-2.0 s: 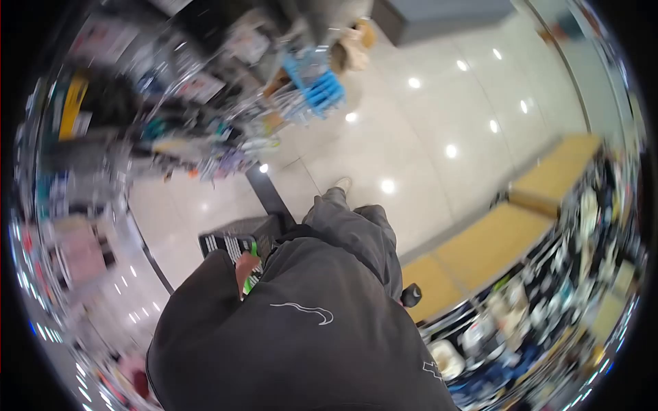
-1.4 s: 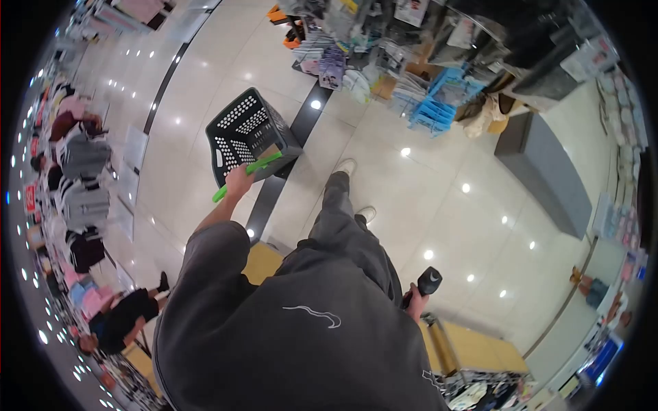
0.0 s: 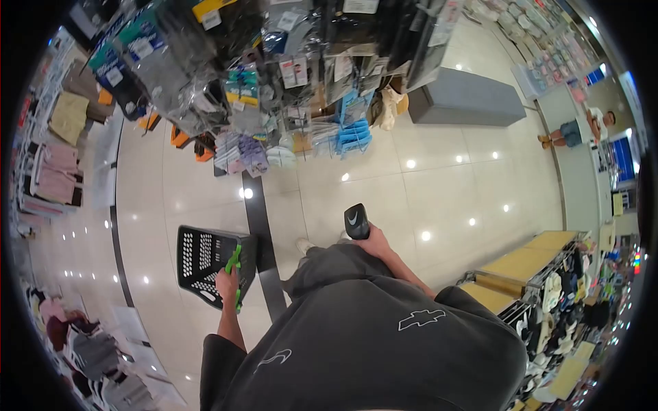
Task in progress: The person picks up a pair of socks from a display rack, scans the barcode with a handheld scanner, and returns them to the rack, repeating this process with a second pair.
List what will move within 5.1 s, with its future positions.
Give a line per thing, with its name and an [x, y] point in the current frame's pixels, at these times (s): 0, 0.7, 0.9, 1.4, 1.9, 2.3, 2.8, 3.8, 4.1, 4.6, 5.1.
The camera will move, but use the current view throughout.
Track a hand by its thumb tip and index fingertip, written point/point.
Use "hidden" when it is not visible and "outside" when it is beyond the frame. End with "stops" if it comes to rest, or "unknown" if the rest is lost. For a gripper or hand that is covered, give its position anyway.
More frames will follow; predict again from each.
dark shopping basket with green handle: [216, 265] [238, 269] [241, 270] [251, 270] [251, 268] [246, 267] [247, 257] stops
black handheld barcode scanner: [356, 221] [391, 222] [396, 227] [411, 234] [405, 233] [368, 234] [356, 234] [364, 232] [355, 235] [335, 228] [375, 204]
small brown paper bag: [261, 254] [261, 254] [261, 254] [261, 254] [261, 254] [261, 254] [261, 254] [267, 251] [264, 250] [249, 255] [289, 224]
left hand: [233, 266]/[228, 273] [247, 269]/[246, 275] [257, 285]/[254, 290] [269, 282]/[267, 287] [272, 281]/[270, 285] [288, 256]/[286, 261] [278, 266]/[278, 268] [290, 269]/[289, 268] [289, 261]/[287, 262] [253, 264]/[251, 263] [260, 226]/[258, 228]
right hand: [355, 240]/[361, 226] [388, 239]/[393, 228] [392, 243]/[396, 233] [407, 249]/[411, 239] [401, 247]/[405, 238] [367, 251]/[370, 240] [352, 247]/[357, 241] [363, 248]/[365, 240] [356, 245]/[356, 238] [339, 243]/[342, 229] [375, 222]/[376, 208]

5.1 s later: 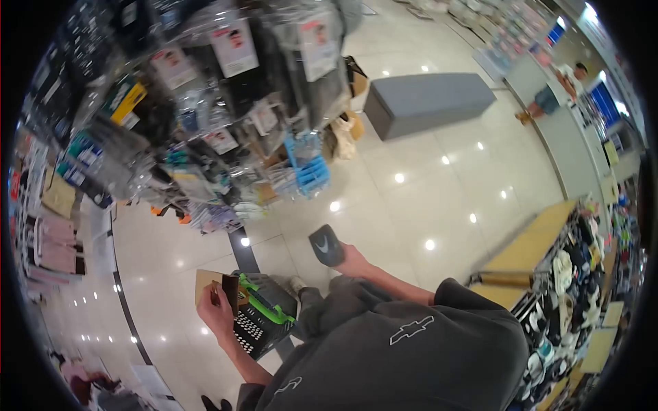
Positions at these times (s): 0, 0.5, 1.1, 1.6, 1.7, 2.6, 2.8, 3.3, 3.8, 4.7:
black handheld barcode scanner: [326, 246] [337, 223] [334, 210] [337, 194] [342, 189] [367, 179] [367, 181] [355, 193] [318, 203] [283, 221]
small brown paper bag: [217, 289] [292, 244] [288, 181] [293, 184] [297, 183] [291, 177] [291, 175] [291, 186] stops
left hand: [217, 287]/[217, 289] [288, 228]/[284, 222] [289, 168]/[288, 167] [289, 186]/[281, 178] [292, 180]/[283, 175] [303, 198]/[301, 194] [313, 184]/[308, 172] [299, 209]/[297, 203] [259, 210]/[255, 204] [191, 192]/[187, 186]
right hand: [328, 263]/[329, 249] [329, 243]/[332, 232] [322, 228]/[328, 219] [329, 212]/[334, 205] [333, 206]/[337, 199] [364, 195]/[365, 188] [364, 197]/[366, 189] [352, 212]/[354, 204] [318, 221]/[317, 209] [282, 241]/[285, 229]

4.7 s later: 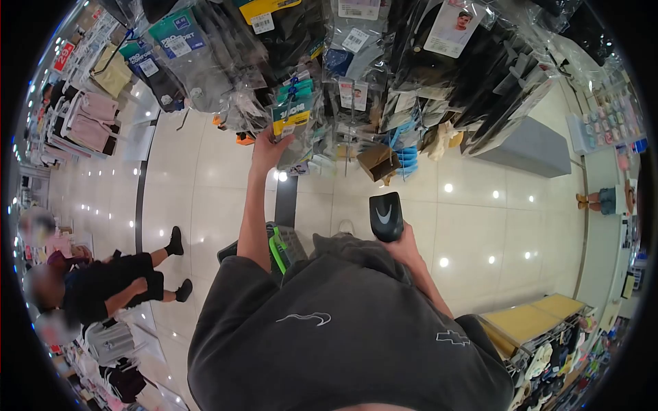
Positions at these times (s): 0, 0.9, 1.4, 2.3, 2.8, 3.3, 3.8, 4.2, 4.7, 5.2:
black handheld barcode scanner: [386, 216] [372, 232] [406, 223] [466, 212] [460, 209] [449, 195] [460, 181] [457, 173] [449, 167] [444, 171]
small brown paper bag: [377, 161] [377, 161] [377, 161] [377, 161] [382, 168] [383, 194] [384, 211] [385, 211] [379, 201] [374, 193]
sock pack with teal and yellow label: [294, 125] [309, 175] [363, 186] [430, 218] [421, 211] [400, 210] [402, 187] [396, 181] [387, 178] [386, 184]
left hand: [293, 136]/[289, 125] [319, 184]/[316, 174] [362, 196]/[358, 190] [391, 209]/[396, 197] [376, 188]/[378, 183] [375, 214]/[377, 208] [369, 217]/[373, 214] [368, 219]/[378, 214] [367, 218]/[382, 210] [367, 214]/[370, 208]
right hand: [376, 235]/[382, 224] [373, 270]/[367, 223] [398, 244]/[404, 221] [445, 223]/[446, 222] [436, 221]/[439, 215] [425, 211]/[427, 201] [437, 187]/[441, 183] [435, 176]/[438, 174] [428, 175]/[432, 175] [423, 184]/[422, 183]

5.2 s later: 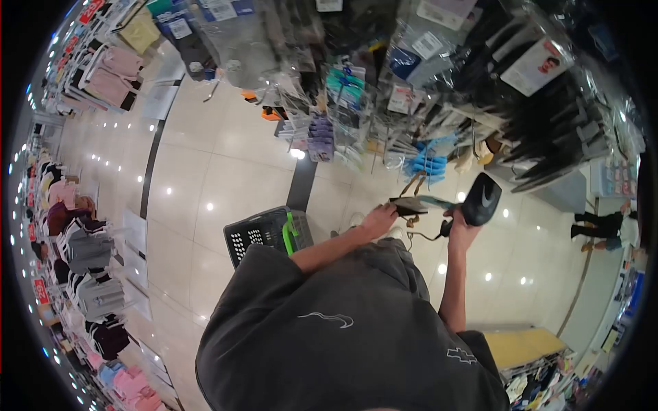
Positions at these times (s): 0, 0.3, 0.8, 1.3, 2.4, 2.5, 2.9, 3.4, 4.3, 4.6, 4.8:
black handheld barcode scanner: [480, 199] [478, 199] [454, 199] [439, 201] [435, 220] [435, 221] [439, 223] [431, 221] [416, 210] [417, 222] [400, 245]
small brown paper bag: [407, 208] [409, 210] [409, 214] [400, 200] [414, 180] stops
sock pack with teal and yellow label: [424, 202] [423, 201] [410, 208] [406, 201] [414, 199] stops
grey sock pack with teal and blue label: [236, 39] [236, 39] [236, 39] [236, 39] [236, 39] [236, 39] [236, 39] [236, 39] [229, 41] [203, 101] [226, 92]
left hand: [389, 220]/[393, 215] [387, 220]/[391, 216] [388, 224]/[390, 220] [385, 214]/[389, 210] [366, 222]/[369, 217] [367, 217]/[370, 214] [358, 196]/[362, 192] [226, 48]/[187, 39] [213, 53]/[202, 38] [181, 110]/[186, 99] [209, 130]/[217, 121]
right hand: [457, 208]/[456, 207] [457, 210]/[453, 209] [433, 211]/[437, 208] [423, 210]/[424, 211] [420, 230]/[421, 234] [421, 231]/[421, 235] [423, 231]/[424, 235] [416, 231]/[419, 235] [401, 230]/[410, 215] [399, 247]/[408, 228] [389, 276]/[396, 237]

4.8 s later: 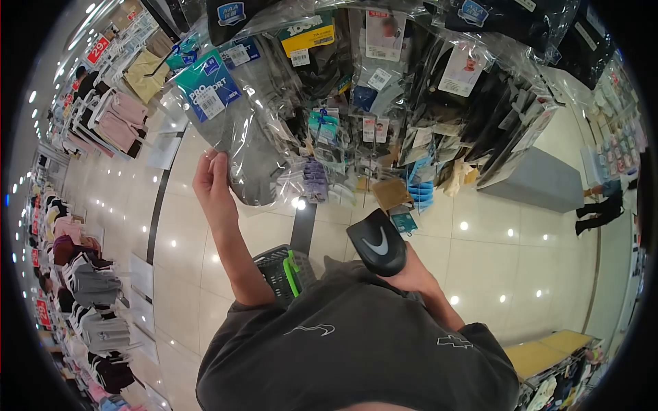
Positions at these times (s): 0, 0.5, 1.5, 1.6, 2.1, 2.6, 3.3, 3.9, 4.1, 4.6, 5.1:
black handheld barcode scanner: [376, 242] [374, 244] [389, 254] [392, 253] [392, 256] [396, 253] [399, 244] [417, 249] [432, 262] [453, 288] [432, 281]
grey sock pack with teal and blue label: [231, 128] [227, 130] [250, 85] stops
dark sock pack with teal label: [323, 132] [323, 132] [323, 132] [323, 132] [323, 132] [327, 139] [339, 180] [337, 190] [335, 184] [324, 134] [324, 134]
left hand: [219, 155]/[225, 149] [214, 157]/[218, 152] [258, 137]/[263, 138] [284, 151]/[289, 152] [336, 172]/[324, 160] [341, 165]/[325, 153] [330, 187]/[334, 175] [336, 189]/[336, 186] [329, 182]/[326, 180] [333, 218]/[333, 216] [323, 250]/[324, 246]
right hand: [370, 271]/[372, 236] [367, 273]/[369, 236] [379, 279]/[385, 245] [380, 278]/[388, 246] [380, 279]/[385, 258] [383, 276]/[390, 254] [389, 264]/[395, 245] [409, 271]/[411, 255] [420, 282]/[425, 271] [443, 309]/[445, 301] [425, 301]/[429, 295]

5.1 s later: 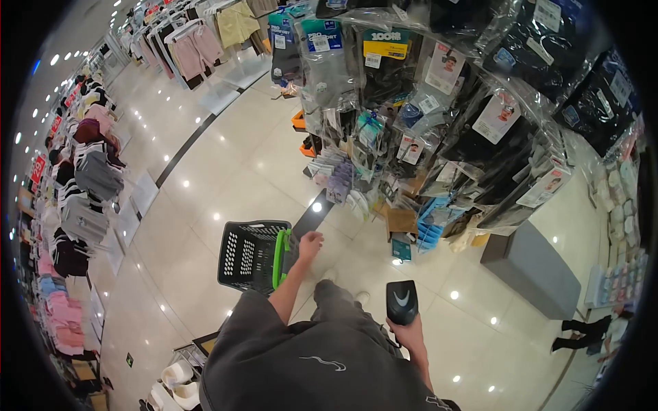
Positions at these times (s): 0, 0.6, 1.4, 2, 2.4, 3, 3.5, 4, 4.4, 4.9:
black handheld barcode scanner: [402, 301] [352, 260] [372, 280] [348, 263] [341, 254] [334, 246] [310, 222] [314, 227] [320, 226] [379, 264]
grey sock pack with teal and blue label: hidden hidden [297, 99] [304, 108] [306, 123] [287, 137] [269, 141] [284, 164] [316, 181] [358, 232]
left hand: [319, 238]/[321, 236] [304, 149]/[304, 147] [311, 103]/[306, 93] [310, 107]/[309, 107] [301, 117]/[304, 116] [281, 136]/[285, 137] [261, 134]/[265, 130] [278, 161]/[283, 156] [305, 182]/[311, 183] [341, 231]/[343, 230]
right hand: [387, 317]/[394, 313] [341, 280]/[349, 264] [357, 296]/[375, 281] [334, 277]/[353, 266] [324, 268]/[345, 257] [317, 259]/[338, 244] [296, 239]/[313, 221] [300, 244]/[318, 225] [305, 242]/[319, 227] [355, 264]/[361, 265]

